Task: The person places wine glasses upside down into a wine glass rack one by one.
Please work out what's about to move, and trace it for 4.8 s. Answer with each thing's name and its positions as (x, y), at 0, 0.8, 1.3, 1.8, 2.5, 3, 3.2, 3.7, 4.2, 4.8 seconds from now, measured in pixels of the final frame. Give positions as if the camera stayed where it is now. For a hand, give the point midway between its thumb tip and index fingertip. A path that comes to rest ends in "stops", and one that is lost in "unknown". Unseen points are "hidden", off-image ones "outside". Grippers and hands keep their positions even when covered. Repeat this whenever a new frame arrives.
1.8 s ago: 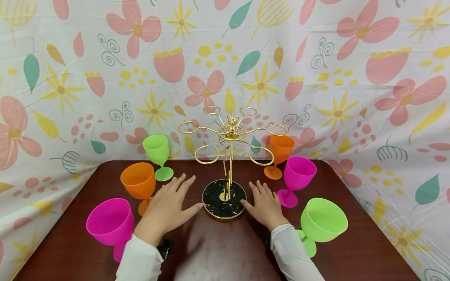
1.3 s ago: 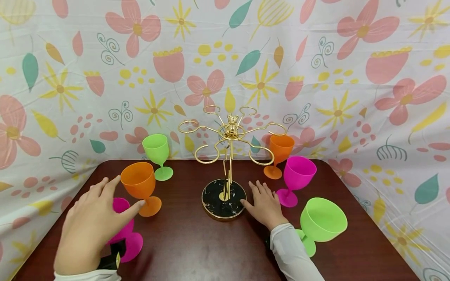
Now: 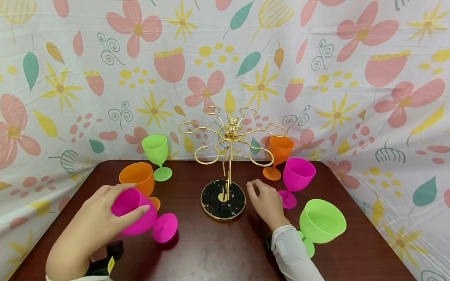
pink plastic wine glass: (139, 215) (174, 198) (183, 195) (196, 194) (212, 209) (220, 216) (219, 216) (218, 211) (184, 193) (195, 171)
left hand: (148, 196) (164, 180) (170, 175) (184, 174) (199, 186) (224, 208) (232, 209) (225, 205) (192, 179) (205, 151)
right hand: (254, 185) (242, 187) (243, 185) (232, 197) (239, 195) (234, 198) (232, 200) (232, 202) (238, 193) (244, 186)

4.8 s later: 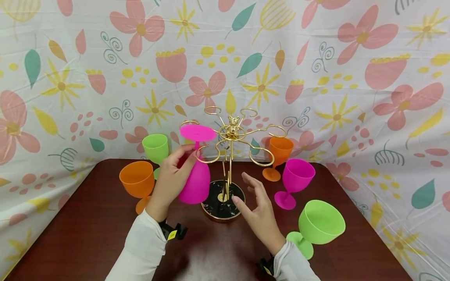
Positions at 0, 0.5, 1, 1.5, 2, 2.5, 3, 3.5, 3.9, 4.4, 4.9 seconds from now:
pink plastic wine glass: (195, 170) (206, 177) (207, 181) (204, 182) stops
orange plastic wine glass: (139, 184) (139, 184) (139, 184) (139, 184) (139, 184) (139, 184) (150, 184) (154, 191) (159, 199) (164, 208) (177, 218)
left hand: (206, 150) (219, 162) (214, 167) (210, 170) (171, 160) (158, 165) (159, 170) (161, 173) (161, 180) (157, 184) (172, 195)
right hand: (244, 186) (243, 189) (240, 190) (240, 191) (239, 192) (239, 193) (240, 193) (239, 194) (242, 195) (247, 194) (249, 194)

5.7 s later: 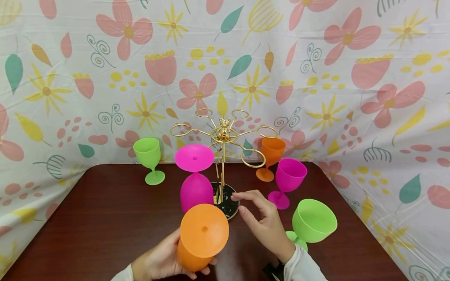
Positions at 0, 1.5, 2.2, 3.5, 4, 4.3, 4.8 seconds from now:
orange plastic wine glass: (200, 242) (223, 241) (234, 224) (250, 186) (249, 189) stops
left hand: (208, 233) (231, 224) (242, 205) (260, 175) (258, 182) (255, 200) (237, 171)
right hand: (244, 203) (230, 219) (249, 215) (266, 219) (279, 204) (285, 192) (291, 177)

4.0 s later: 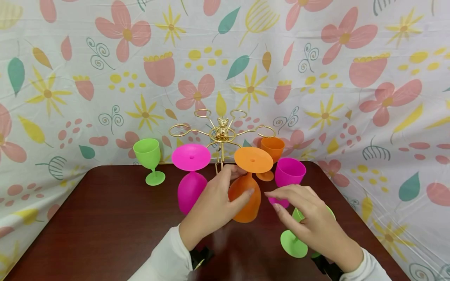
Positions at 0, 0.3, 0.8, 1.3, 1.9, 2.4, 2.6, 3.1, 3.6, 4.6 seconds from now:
left hand: (256, 181) (253, 198) (233, 169) (219, 119) (227, 119) (229, 123) stops
right hand: (276, 203) (283, 191) (288, 176) (291, 176) (297, 134) (273, 128) (270, 127) (269, 132) (269, 144) (268, 133)

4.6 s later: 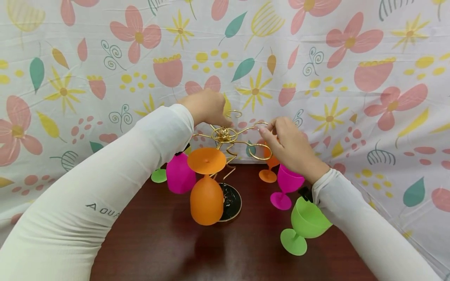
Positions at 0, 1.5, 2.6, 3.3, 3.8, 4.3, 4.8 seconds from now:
green plastic wine glass: (159, 175) (159, 175) (159, 175) (159, 175) (159, 175) (162, 149) (158, 150)
left hand: (231, 124) (234, 127) (210, 102) (159, 127) (165, 138) (168, 141) (165, 142)
right hand: (270, 133) (266, 139) (266, 150) (267, 178) (258, 194) (256, 199) (255, 198)

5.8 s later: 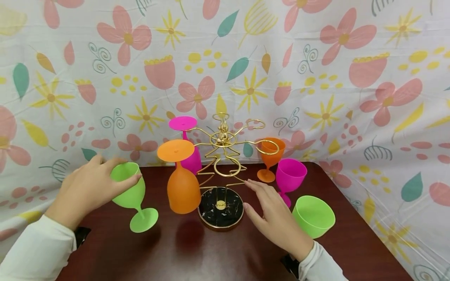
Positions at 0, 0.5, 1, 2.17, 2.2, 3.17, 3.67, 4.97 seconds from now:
green plastic wine glass: (132, 194) (132, 214) (152, 226) (213, 232) (213, 232) (222, 232) (224, 231) (213, 220)
left hand: (139, 170) (132, 186) (149, 205) (223, 230) (223, 230) unknown
right hand: (250, 193) (247, 196) (245, 198) (227, 213) (226, 214) (232, 216) (231, 212) (253, 196)

